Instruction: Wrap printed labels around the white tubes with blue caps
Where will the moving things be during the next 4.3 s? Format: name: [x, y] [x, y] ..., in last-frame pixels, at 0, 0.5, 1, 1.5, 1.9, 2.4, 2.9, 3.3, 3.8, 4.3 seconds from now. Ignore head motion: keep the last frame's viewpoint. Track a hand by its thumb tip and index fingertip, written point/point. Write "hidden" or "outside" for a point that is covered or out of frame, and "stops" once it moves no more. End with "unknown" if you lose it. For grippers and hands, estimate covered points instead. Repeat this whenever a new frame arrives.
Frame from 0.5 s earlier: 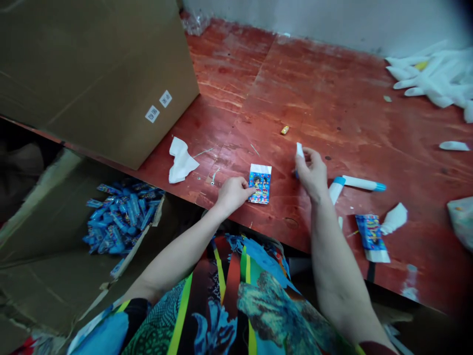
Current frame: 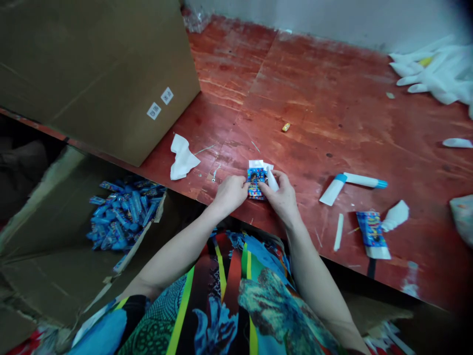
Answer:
white tube with blue cap: [273, 182] [284, 179] [298, 194] [273, 186] [273, 186] [274, 184] [272, 200] [271, 206] [269, 202] [270, 201]
blue printed label sleeve: [256, 180] [255, 169] [248, 171] [259, 175] [259, 179] [258, 180] [255, 184] [257, 183] [255, 184] [259, 180]
left hand: [248, 184]/[248, 191] [261, 175]/[257, 182] [256, 173]/[247, 181] [268, 182]/[262, 187] [269, 185]/[260, 193] [265, 179]/[254, 191] [256, 174]/[245, 186] [260, 172]/[249, 185] [259, 173]/[248, 187] [274, 179]/[259, 196]
right hand: [258, 181]/[265, 172] [274, 174]/[272, 173] [305, 189]/[304, 178] [261, 189]/[268, 175] [263, 191]/[267, 174] [261, 186]/[268, 173] [266, 198]/[266, 187] [262, 206]/[262, 188] [260, 202]/[260, 182] [261, 199]/[261, 187]

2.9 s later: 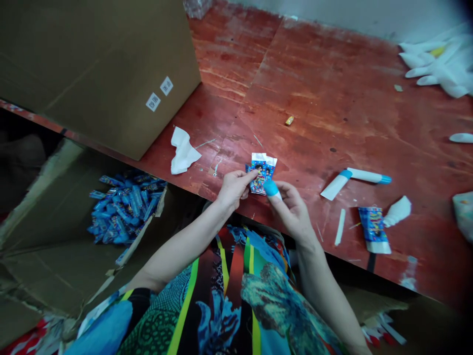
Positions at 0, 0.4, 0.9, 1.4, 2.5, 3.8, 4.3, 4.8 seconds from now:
white tube with blue cap: [275, 195] [273, 201] [271, 197] [273, 196] [245, 188] hidden hidden hidden
white tube with blue cap: [336, 185] [336, 185] [336, 185] [336, 185] [336, 185] [282, 177] [285, 172] [291, 165]
blue printed label sleeve: [257, 178] [259, 178] [258, 179] [261, 175] [247, 191] hidden hidden hidden
left hand: [259, 169]/[247, 181] [262, 166]/[251, 180] [261, 168]/[250, 181] [277, 174]/[262, 190] [260, 180]/[251, 194] [254, 181]/[255, 182] [276, 169]/[261, 176] [275, 155]/[262, 172]
right hand: [269, 193]/[268, 182] [264, 201]/[265, 183] [262, 197]/[262, 177] [264, 194]/[263, 182] [250, 208]/[252, 196] [269, 181]/[276, 170] [265, 175]/[273, 168] [270, 164]/[277, 162]

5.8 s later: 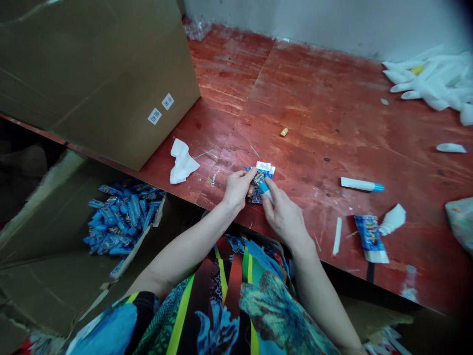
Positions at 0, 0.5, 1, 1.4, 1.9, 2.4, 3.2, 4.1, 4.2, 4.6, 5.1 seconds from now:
white tube with blue cap: [266, 192] [267, 190] [261, 192] [263, 204] [246, 189] hidden hidden hidden hidden hidden hidden
white tube with blue cap: [362, 184] [362, 184] [362, 184] [362, 184] [362, 184] [360, 184] [299, 188] [280, 185] stops
blue printed label sleeve: [257, 181] [260, 175] [252, 176] [260, 187] [249, 192] hidden hidden hidden hidden hidden hidden
left hand: [259, 163]/[251, 179] [269, 175]/[264, 188] [268, 179]/[259, 195] [271, 185]/[263, 204] [265, 191]/[254, 209] [123, 200]/[137, 206] [260, 184]/[255, 187] [254, 184]/[253, 189] [252, 184]/[254, 189] [257, 185]/[254, 187] [252, 183]/[251, 184]
right hand: [263, 196]/[263, 178] [263, 195]/[265, 181] [262, 201]/[264, 191] [263, 215]/[261, 192] [244, 206]/[255, 202] [358, 175]/[361, 173] [287, 189]/[289, 181] [267, 185]/[270, 184] stops

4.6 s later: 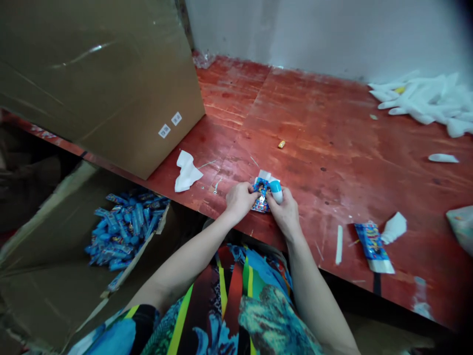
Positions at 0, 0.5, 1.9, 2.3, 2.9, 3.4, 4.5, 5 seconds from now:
white tube with blue cap: [277, 193] [276, 194] [270, 219] [267, 218] [265, 216] [263, 213] [222, 206] [159, 233]
blue printed label sleeve: [261, 192] [257, 191] [257, 197] [257, 197] [255, 198] [248, 193] [231, 206] [188, 220]
left hand: [257, 194]/[254, 196] [252, 191]/[251, 192] [258, 184]/[249, 200] [259, 185]/[250, 200] [260, 185]/[253, 202] [264, 194]/[255, 211] [245, 207]/[242, 218] [204, 207]/[209, 222]
right hand: [266, 193]/[269, 191] [265, 194]/[270, 192] [268, 211]/[265, 200] [260, 215]/[262, 196] [261, 214]/[259, 200] [256, 215]/[262, 203] [233, 221]/[244, 220] [225, 230]/[233, 218]

